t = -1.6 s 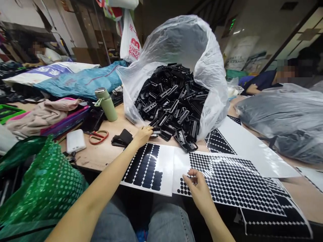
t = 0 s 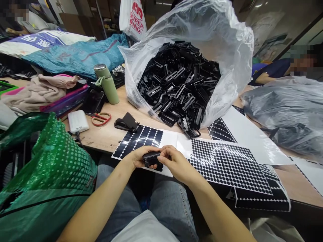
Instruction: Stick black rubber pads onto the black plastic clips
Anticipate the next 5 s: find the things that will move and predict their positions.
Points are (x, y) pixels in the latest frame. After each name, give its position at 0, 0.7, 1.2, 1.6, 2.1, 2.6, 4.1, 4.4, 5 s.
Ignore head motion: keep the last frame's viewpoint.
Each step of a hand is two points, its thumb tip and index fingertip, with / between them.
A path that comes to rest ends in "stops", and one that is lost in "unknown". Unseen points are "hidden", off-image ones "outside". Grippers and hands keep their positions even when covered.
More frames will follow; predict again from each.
black plastic clip: (152, 159) (156, 161) (163, 159) (164, 157) (162, 160) (163, 159) (152, 150) (155, 152) (157, 161)
oblong black rubber pad: hidden hidden hidden hidden hidden hidden (155, 166) (163, 160) (166, 154)
left hand: (160, 149)/(162, 155) (164, 152)/(166, 159) (162, 152)/(167, 159) (164, 150)/(170, 157) (165, 151)/(168, 159) (164, 151)/(166, 158) (153, 144)/(151, 150) (153, 147)/(155, 154) (158, 153)/(158, 163)
right hand: (160, 156)/(162, 161) (162, 158)/(162, 162) (173, 151)/(177, 148) (195, 154)/(194, 157) (173, 156)/(173, 161) (171, 155)/(175, 154) (159, 162)/(163, 161) (168, 154)/(177, 153) (173, 156)/(182, 152)

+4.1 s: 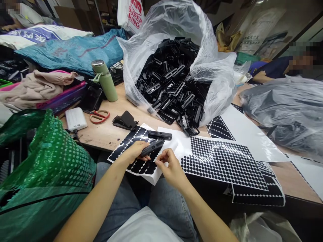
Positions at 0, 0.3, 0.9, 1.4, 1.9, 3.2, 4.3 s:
black plastic clip: (151, 148) (154, 150) (156, 159) (156, 160) (157, 160) (162, 158) (152, 125)
oblong black rubber pad: (154, 163) (162, 158) (165, 152) (166, 153) (166, 153) hidden hidden
left hand: (152, 142)/(150, 148) (152, 144)/(154, 152) (157, 150)/(157, 161) (158, 151)/(157, 161) (158, 152)/(157, 161) (167, 149)/(164, 158) (153, 129)/(148, 134)
right hand: (158, 160)/(162, 159) (167, 152)/(176, 150) (172, 153)/(181, 150) (173, 155)/(181, 152) (173, 155)/(181, 154) (172, 153)/(171, 159) (172, 154)/(174, 152)

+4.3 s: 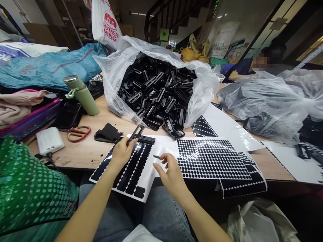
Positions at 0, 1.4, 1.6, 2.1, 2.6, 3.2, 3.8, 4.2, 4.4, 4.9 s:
sheet of oblong black rubber pads: (128, 166) (128, 187) (139, 170) (131, 157) (128, 151) stops
black plastic clip: hidden hidden hidden hidden hidden (149, 113) (158, 155) (156, 160) (159, 161) (161, 162)
left hand: (137, 140)/(133, 145) (84, 162)/(80, 152) (105, 136)/(97, 132) (100, 131)/(98, 131) (109, 133)/(102, 130) (148, 113)/(152, 113) (156, 150)/(158, 147) (154, 154)/(157, 152) (156, 156)/(159, 154) (158, 158)/(162, 156)
right hand: (157, 162)/(159, 160) (147, 163)/(148, 141) (153, 143)/(150, 124) (139, 129)/(139, 112) (138, 164)/(146, 143) (181, 152)/(184, 145) (168, 151)/(179, 137) (162, 161)/(161, 166) (160, 163)/(159, 168) (161, 165)/(160, 169)

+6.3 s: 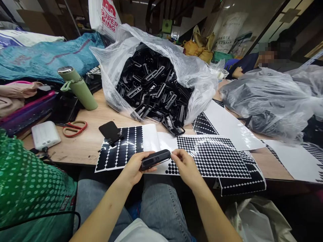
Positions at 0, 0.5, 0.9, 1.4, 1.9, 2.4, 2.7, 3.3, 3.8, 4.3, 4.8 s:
black plastic clip: (155, 159) (156, 161) (155, 158) (145, 153) (132, 148) (141, 155) (139, 157) (140, 159) (147, 154) (154, 150) (154, 152)
black plastic clip: hidden hidden hidden (168, 120) (168, 121) (145, 135) (142, 134) (142, 154) (148, 149) (152, 156) (151, 159)
round black rubber pad: hidden hidden hidden hidden hidden hidden hidden hidden (169, 168) (162, 163) hidden
left hand: (151, 153)/(156, 152) (153, 155)/(157, 153) (151, 153)/(154, 148) (142, 150)/(146, 147) (129, 149)/(132, 145) (135, 145)/(142, 149) (135, 148)/(140, 150) (133, 143)/(142, 149) (142, 146)/(143, 143) (144, 145)/(147, 148) (147, 150)/(149, 151)
right hand: (173, 154)/(173, 158) (164, 157)/(163, 161) (164, 145)/(167, 143) (165, 120)/(170, 119) (169, 119)/(172, 119) (153, 135)/(150, 135) (141, 140)/(147, 133) (151, 160)/(149, 151) (167, 167)/(167, 167) (166, 162)/(165, 166) (161, 156)/(159, 159)

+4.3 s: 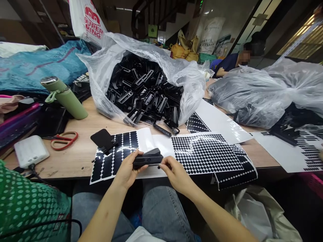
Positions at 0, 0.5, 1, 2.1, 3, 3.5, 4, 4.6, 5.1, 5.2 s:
black plastic clip: (149, 154) (150, 156) (127, 147) (134, 152) (140, 153) hidden hidden hidden hidden hidden
black plastic clip: (148, 160) (147, 163) (129, 151) (134, 158) (136, 162) hidden hidden hidden hidden hidden
black plastic clip: (163, 130) (163, 130) (163, 130) (163, 130) (163, 130) (163, 130) (161, 128) (139, 140) (144, 158) (143, 161)
black plastic clip: hidden hidden hidden (167, 131) (167, 131) (167, 131) (170, 127) (143, 136) stops
left hand: (139, 151)/(143, 153) (142, 155)/(144, 156) (120, 148)/(121, 149) (124, 153)/(128, 153) (129, 156)/(134, 156) unknown
right hand: (162, 165)/(161, 169) (157, 159)/(155, 163) (147, 156)/(148, 155) (141, 160)/(140, 163) (140, 160)/(139, 163) (145, 151)/(152, 146) (164, 133)/(165, 131) (168, 154)/(168, 154) (159, 154)/(160, 158) (154, 154)/(154, 157)

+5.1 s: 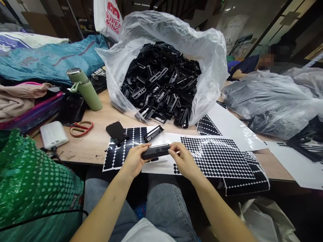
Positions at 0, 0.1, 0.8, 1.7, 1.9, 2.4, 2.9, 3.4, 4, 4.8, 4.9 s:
black plastic clip: (156, 152) (156, 155) (153, 147) (150, 149) (152, 150) (162, 156) (163, 158) (164, 157) (164, 155) (157, 145) (158, 155)
black plastic clip: (153, 133) (153, 133) (153, 133) (153, 133) (153, 133) (153, 133) (153, 133) (153, 133) (153, 133) (148, 136) (150, 142)
oblong black rubber pad: (154, 159) (154, 159) (154, 159) (153, 160) (161, 155) (170, 152) (169, 154) (169, 153) hidden hidden hidden
left hand: (148, 147)/(150, 144) (151, 148)/(153, 146) (147, 145)/(147, 143) (142, 147)/(144, 144) (143, 148)/(146, 145) (153, 151)/(156, 149) (155, 151)/(157, 150) (155, 152)/(157, 150) (154, 147)/(156, 145) (150, 138)/(150, 142) (150, 143)/(149, 149)
right hand: (171, 150)/(171, 154) (167, 149)/(166, 153) (163, 153)/(162, 152) (160, 159)/(158, 160) (167, 154)/(166, 156) (174, 154)/(177, 158) (175, 155)/(177, 159) (177, 154)/(178, 158) (177, 148)/(181, 146) (178, 159)/(179, 163) (176, 156)/(176, 159)

